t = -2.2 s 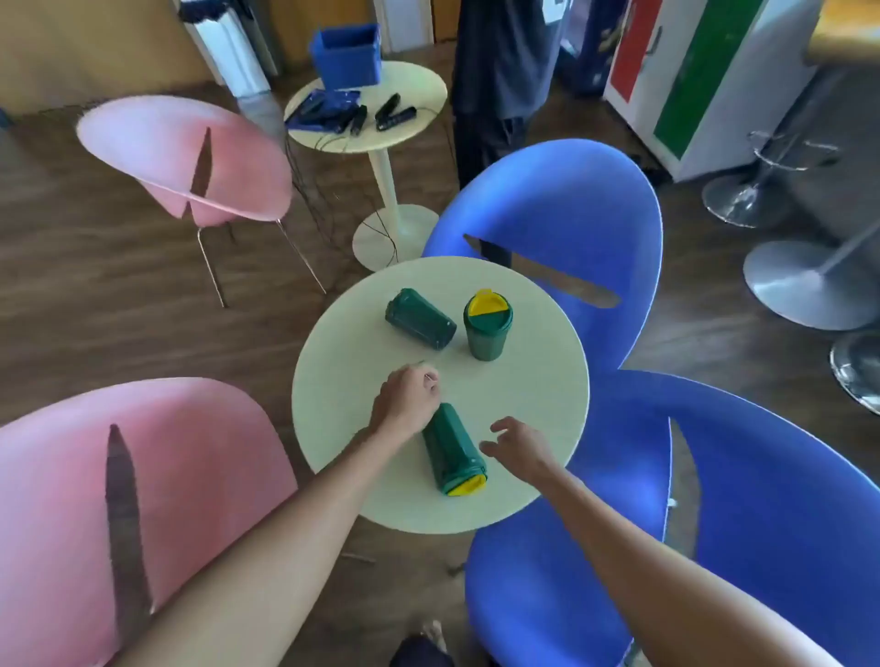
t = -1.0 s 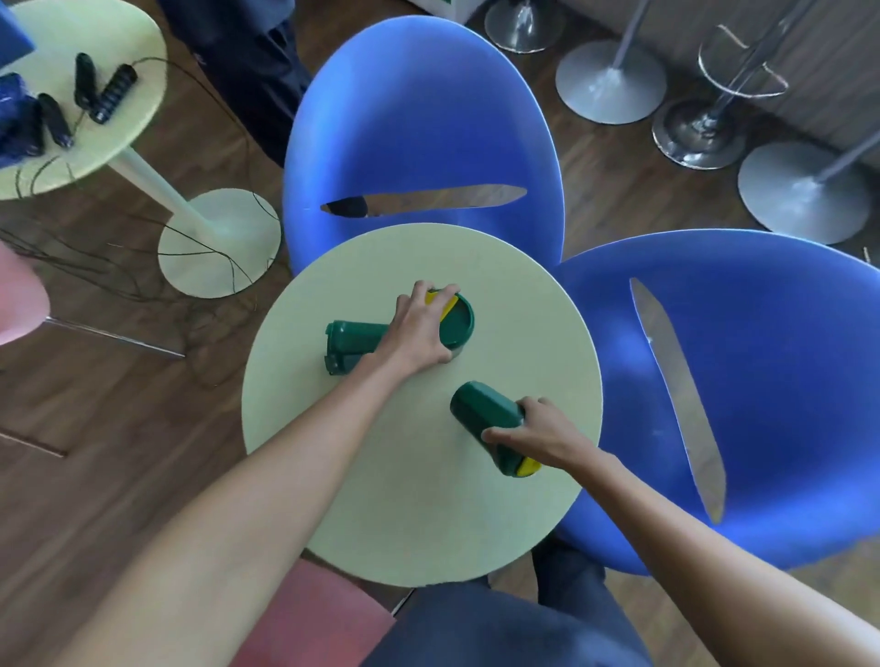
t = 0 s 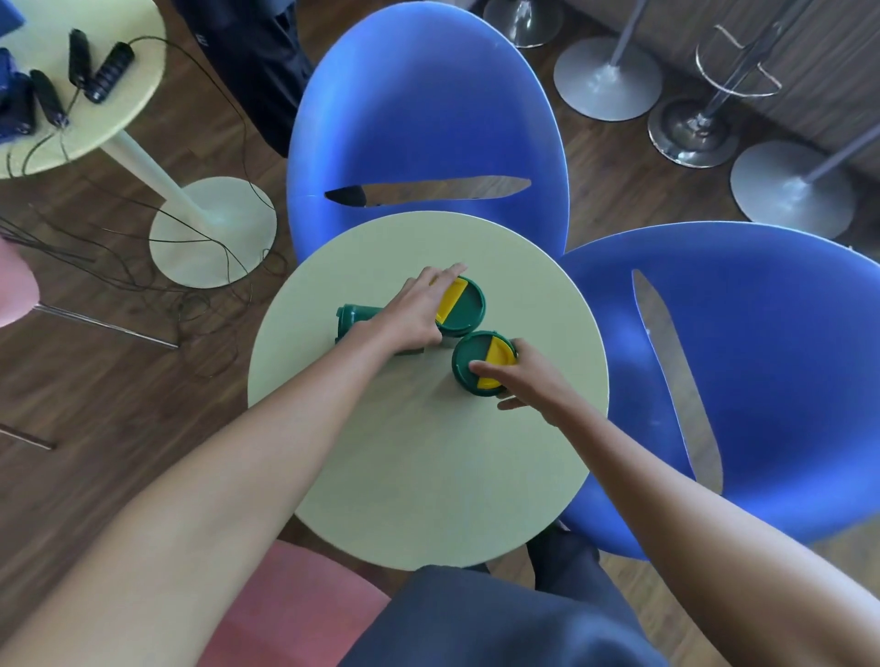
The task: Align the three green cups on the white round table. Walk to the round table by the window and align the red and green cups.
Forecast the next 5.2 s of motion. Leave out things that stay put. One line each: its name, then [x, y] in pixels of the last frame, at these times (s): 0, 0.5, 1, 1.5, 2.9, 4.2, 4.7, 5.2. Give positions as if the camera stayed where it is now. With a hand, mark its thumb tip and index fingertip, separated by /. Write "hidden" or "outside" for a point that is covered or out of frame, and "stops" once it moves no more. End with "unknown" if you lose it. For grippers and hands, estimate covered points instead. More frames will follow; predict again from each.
green cup with yellow lid flap: [459, 307] [459, 308] [452, 308] [451, 308] [452, 305] [453, 304] [441, 291] [441, 291]
green cup with yellow lid flap: [362, 322] [362, 322] [382, 328] [384, 334] [423, 364] [422, 361] [393, 352] [393, 352]
left hand: [430, 333]/[460, 266] [431, 332]/[462, 271] [357, 311]/[329, 301] [366, 315]/[349, 329] [416, 362]/[400, 343] [415, 359]/[398, 341] [485, 312]/[493, 309] outside
right hand: [469, 363]/[494, 355] [472, 357]/[497, 357] [472, 336]/[507, 327] [462, 314]/[468, 290] [460, 313]/[469, 290] [463, 314]/[467, 291] [560, 314]/[552, 307] outside

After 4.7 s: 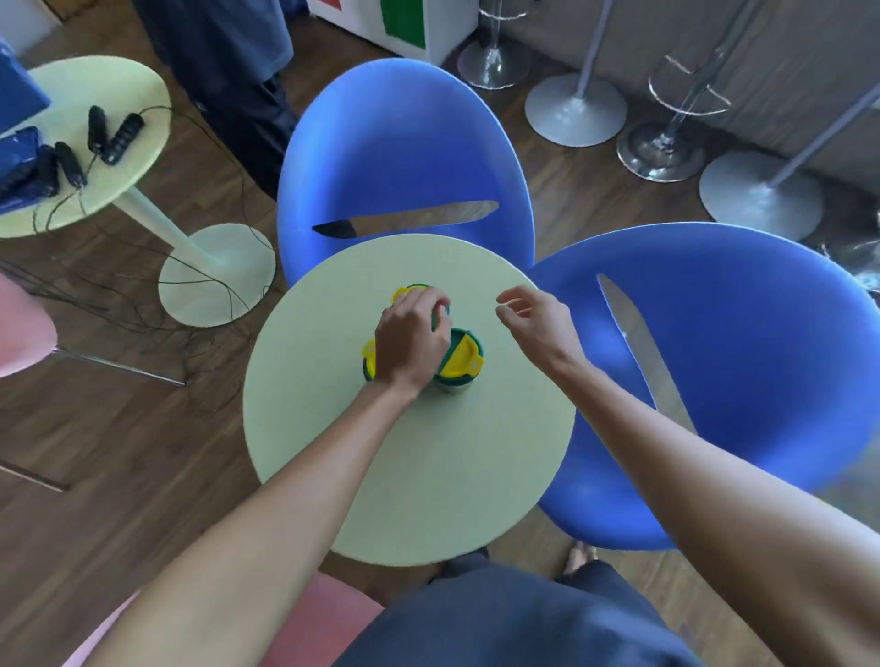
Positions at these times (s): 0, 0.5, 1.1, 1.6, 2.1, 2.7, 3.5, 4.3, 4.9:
left hand: [436, 309]/[444, 307] [857, 323]/[858, 327] outside outside outside outside outside outside outside
right hand: [503, 307]/[498, 302] outside outside outside outside outside outside outside outside

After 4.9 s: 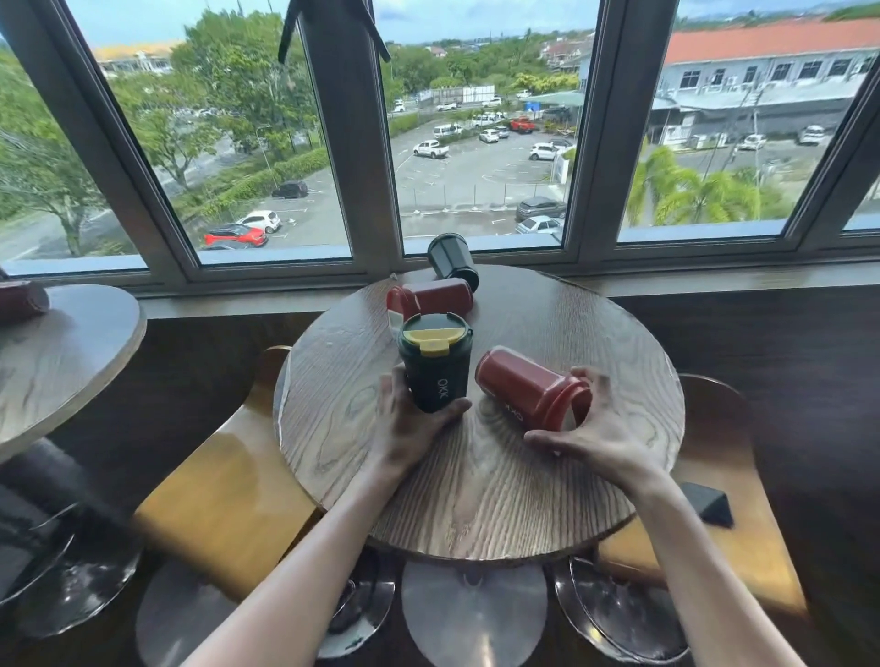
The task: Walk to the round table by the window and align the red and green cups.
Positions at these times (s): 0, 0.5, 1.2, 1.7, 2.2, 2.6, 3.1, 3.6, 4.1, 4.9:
dark green cup with yellow lid flap: [436, 362] [437, 352] [435, 333] [437, 340] stops
red cup with white lid flap: [531, 389] [510, 354] [503, 334] stops
red cup with white lid flap: [429, 298] [429, 298] [429, 298] [429, 298] [430, 294] [425, 280] [437, 284] [434, 287] [433, 282] [435, 279]
left hand: [470, 403]/[420, 371] [461, 397]/[423, 359] [458, 377]/[426, 341] [426, 378]/[420, 343] [411, 325]/[402, 286] [442, 271]/[421, 256] [475, 268]/[439, 271] [464, 274]/[436, 266] [451, 274]/[444, 258] [441, 268]/[455, 254]
right hand: [524, 444]/[568, 373] [492, 356]/[524, 300] [487, 382]/[508, 333] [501, 379]/[511, 324] [505, 295]/[496, 286] stops

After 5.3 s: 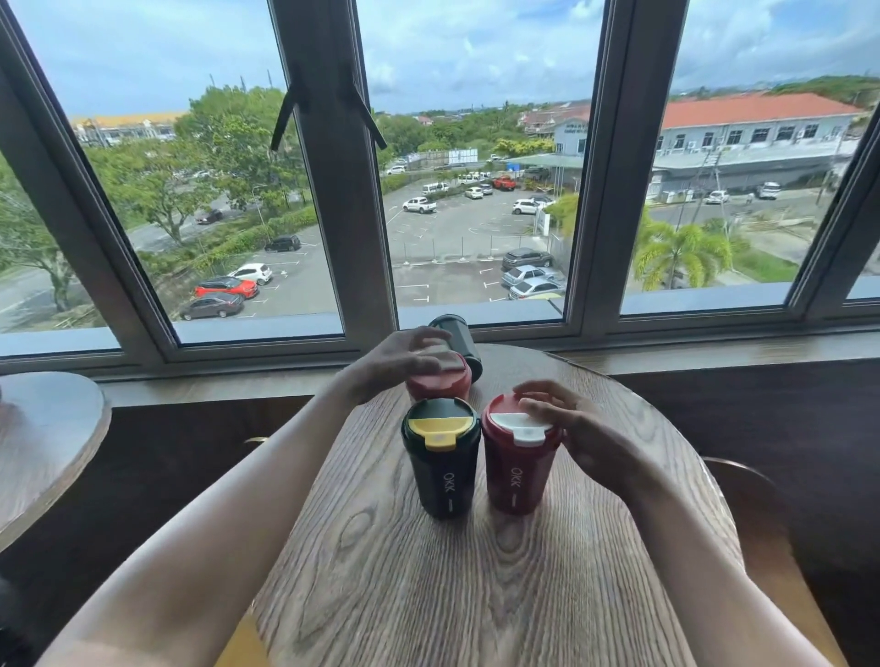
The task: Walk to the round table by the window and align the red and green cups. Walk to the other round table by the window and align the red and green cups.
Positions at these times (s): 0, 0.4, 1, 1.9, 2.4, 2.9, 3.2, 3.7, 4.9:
dark green cup with yellow lid flap: [457, 344] [457, 344] [463, 343] [506, 367] [507, 367] [505, 370] [509, 372] [509, 372] hidden
left hand: [446, 369]/[453, 344] [435, 374]/[431, 349] [433, 375]/[425, 356] [437, 376]/[428, 357] [436, 377]/[429, 357] [437, 376]/[431, 355] [424, 354]/[411, 343] [196, 411]/[204, 410] outside
right hand: [519, 409]/[512, 395] [495, 356]/[496, 359] [456, 355]/[468, 368] [536, 408]/[524, 375] [502, 363]/[501, 354] [500, 370]/[496, 359] [502, 335]/[513, 316] [263, 381]/[262, 367] outside

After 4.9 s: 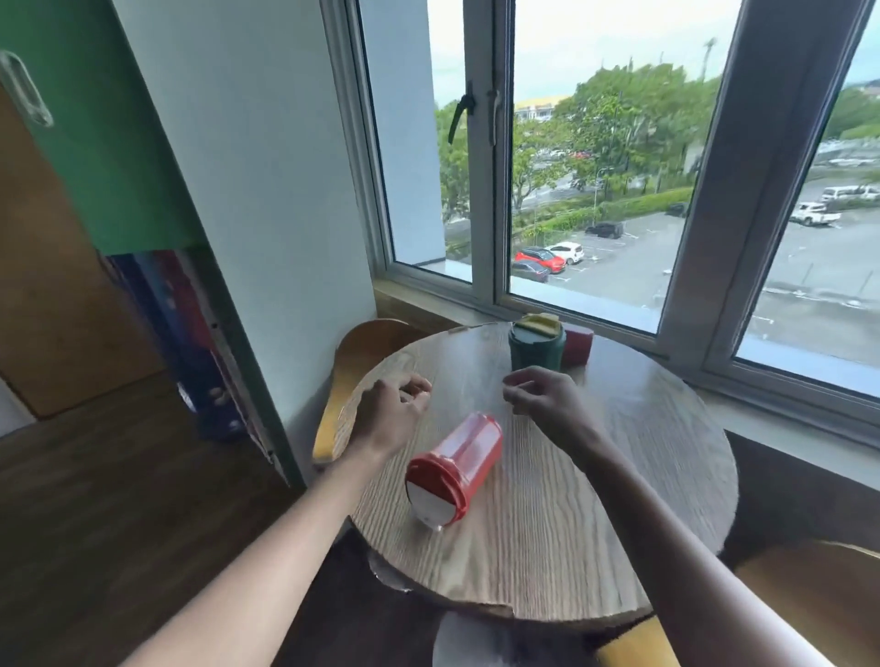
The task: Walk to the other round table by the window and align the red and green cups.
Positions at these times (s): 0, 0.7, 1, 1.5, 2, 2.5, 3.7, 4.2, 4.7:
red cup with white lid flap: [455, 469] [455, 469] [455, 476] [485, 403] [498, 401] [482, 391] [527, 399] stops
dark green cup with yellow lid flap: [536, 345] [536, 345] [536, 345] [536, 345] [536, 345] [541, 344] [516, 341] [524, 343] [522, 346]
red cup with white lid flap: [575, 345] [575, 345] [575, 345] [575, 345] [575, 345] [575, 345] [545, 344] [538, 348] [495, 352]
left hand: [425, 395]/[431, 391] [438, 421]/[491, 431] [441, 472]/[486, 444] [458, 422]/[499, 386] [461, 400]/[490, 380] [505, 373]/[522, 345] [512, 345]/[519, 310] [515, 359]/[519, 321] [473, 348]/[473, 298]
right hand: [502, 393]/[501, 387] [525, 351]/[537, 340] [525, 345]/[534, 341] [535, 348]/[534, 341] [535, 366]/[558, 342] [455, 421]/[500, 381] [531, 332]/[540, 329] [530, 341]/[536, 339] [532, 343]/[537, 339]

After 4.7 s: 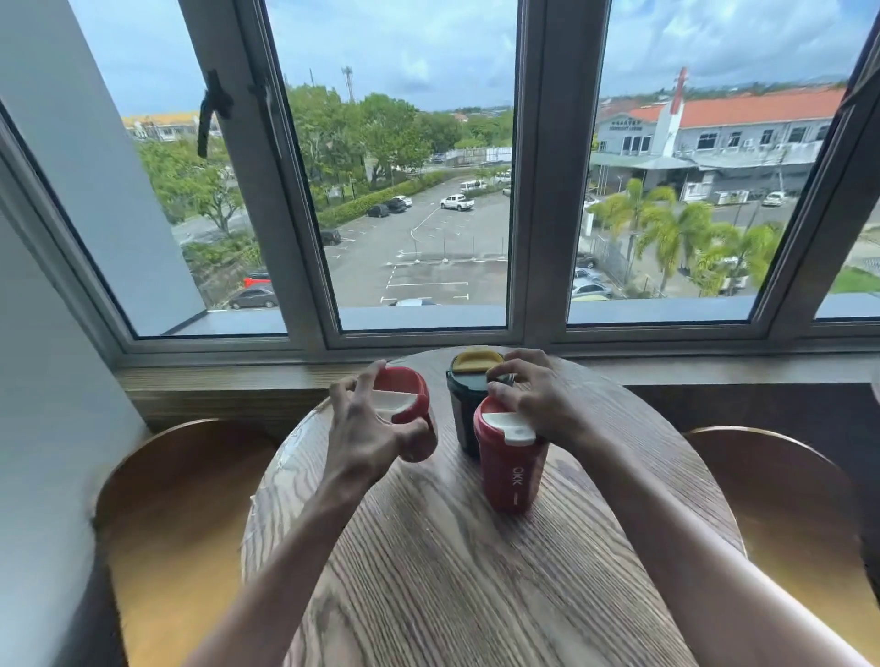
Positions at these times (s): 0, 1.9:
dark green cup with yellow lid flap: [473, 395] [479, 375]
red cup with white lid flap: [403, 410] [439, 443]
left hand: [425, 426]/[386, 360] [465, 501]/[425, 453]
right hand: [487, 388]/[485, 380] [497, 506]/[523, 451]

